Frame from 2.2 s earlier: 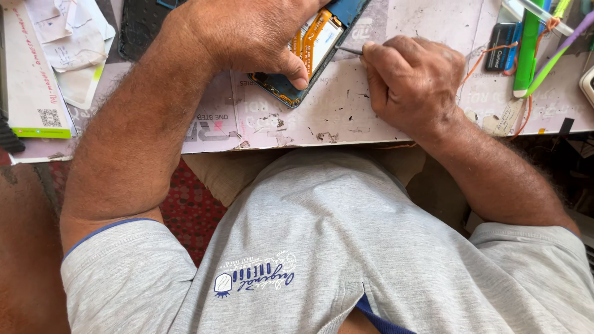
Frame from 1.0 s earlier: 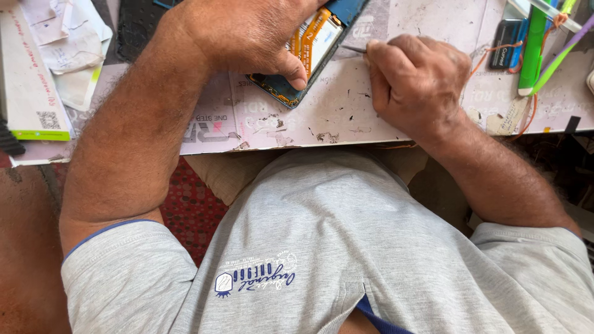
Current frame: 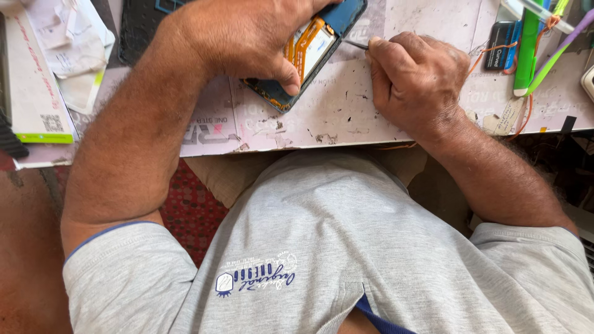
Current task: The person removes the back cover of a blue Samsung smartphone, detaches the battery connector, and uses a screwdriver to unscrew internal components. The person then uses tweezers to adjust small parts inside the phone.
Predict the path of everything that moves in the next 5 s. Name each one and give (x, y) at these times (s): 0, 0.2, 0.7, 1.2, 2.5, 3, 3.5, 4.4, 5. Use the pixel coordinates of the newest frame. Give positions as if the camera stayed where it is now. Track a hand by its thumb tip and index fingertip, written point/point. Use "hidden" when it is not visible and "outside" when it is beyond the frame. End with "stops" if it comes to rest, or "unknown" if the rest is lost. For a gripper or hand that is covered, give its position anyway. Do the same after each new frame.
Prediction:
metal tweezers: (404, 58) (403, 61) (406, 54) (404, 55) (420, 42) (403, 61) (407, 58) (414, 52) (414, 56)
left hand: (293, 91)/(333, 2) (293, 90)/(335, 1) (309, 82)/(332, 0) (311, 82)/outside (314, 83)/outside (314, 85)/outside (315, 86)/outside (314, 88)/outside (311, 82)/outside
right hand: (375, 46)/(377, 51) (373, 52)/(376, 54) (378, 50)/(379, 52) (372, 48)/(373, 53) (385, 35)/(385, 45) (371, 49)/(376, 54) (371, 49)/(377, 53) (375, 39)/(380, 53) (383, 38)/(388, 47)

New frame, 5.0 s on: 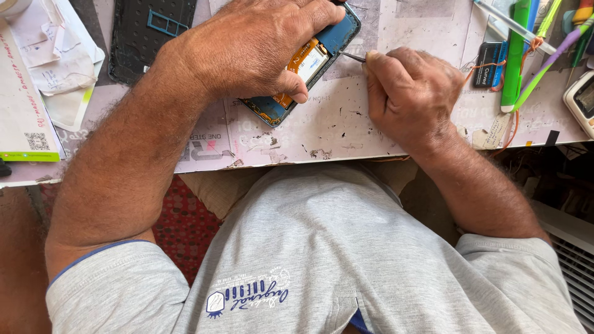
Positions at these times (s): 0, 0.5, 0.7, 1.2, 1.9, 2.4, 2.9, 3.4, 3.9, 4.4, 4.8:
metal tweezers: (402, 71) (407, 66) (406, 66) (409, 64) (405, 69) (406, 67) (408, 67) (411, 61) (409, 67) (402, 75) (406, 71)
left hand: (303, 97)/(336, 13) (303, 99)/(338, 9) (303, 97)/(339, 10) (303, 99)/(341, 12) (308, 99)/(345, 10) (303, 96)/(340, 11) (302, 97)/(339, 11) (294, 98)/(340, 23) (324, 80)/(334, 11) stops
right hand: (372, 54)/(377, 62) (374, 59)/(378, 63) (378, 56)/(380, 62) (376, 54)/(380, 64) (375, 59)/(377, 64) (375, 56)/(376, 65) (386, 53)/(383, 62) (383, 52)/(383, 61) (380, 57)/(383, 64) (378, 54)/(380, 66) (380, 60)/(382, 63)

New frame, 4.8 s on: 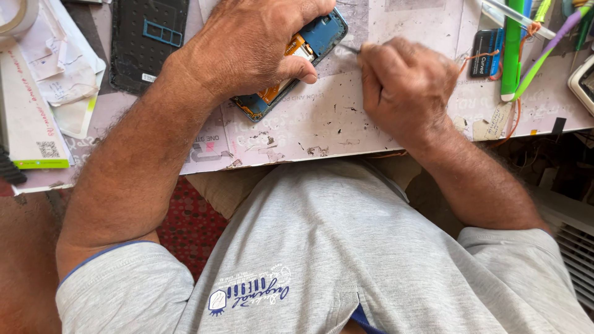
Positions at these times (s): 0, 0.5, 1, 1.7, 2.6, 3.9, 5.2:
opened blue smartphone: (288, 58) (289, 59) (287, 60) (289, 55) (281, 57) (278, 56) (276, 57)
left hand: (314, 81)/(324, 7) (315, 78)/(327, 5) (314, 78)/(327, 6) (317, 77)/(329, 4) (310, 80)/(323, 4) (305, 77)/(325, 11) (302, 74)/(322, 6)

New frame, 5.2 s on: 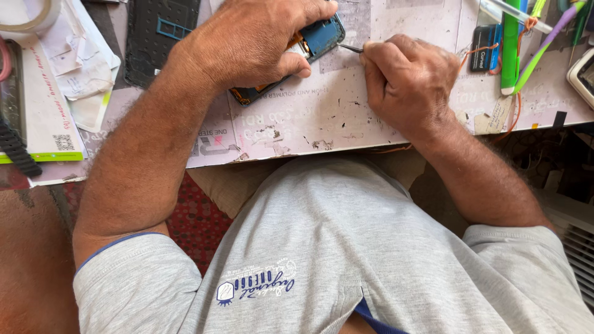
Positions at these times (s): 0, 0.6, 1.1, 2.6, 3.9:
opened blue smartphone: (284, 54) (284, 50) (286, 51) (284, 25) (291, 51)
metal tweezers: (399, 61) (404, 52) (404, 51) (455, 8) (422, 45)
left hand: (309, 71)/(330, 4) (308, 69)/(330, 4) (311, 69)/(331, 5) (322, 74)/(354, 9) (321, 94)/(332, 23)
right hand: (370, 46)/(374, 56) (373, 46)/(376, 50) (376, 40)/(376, 49) outside (374, 46)/(393, 40)

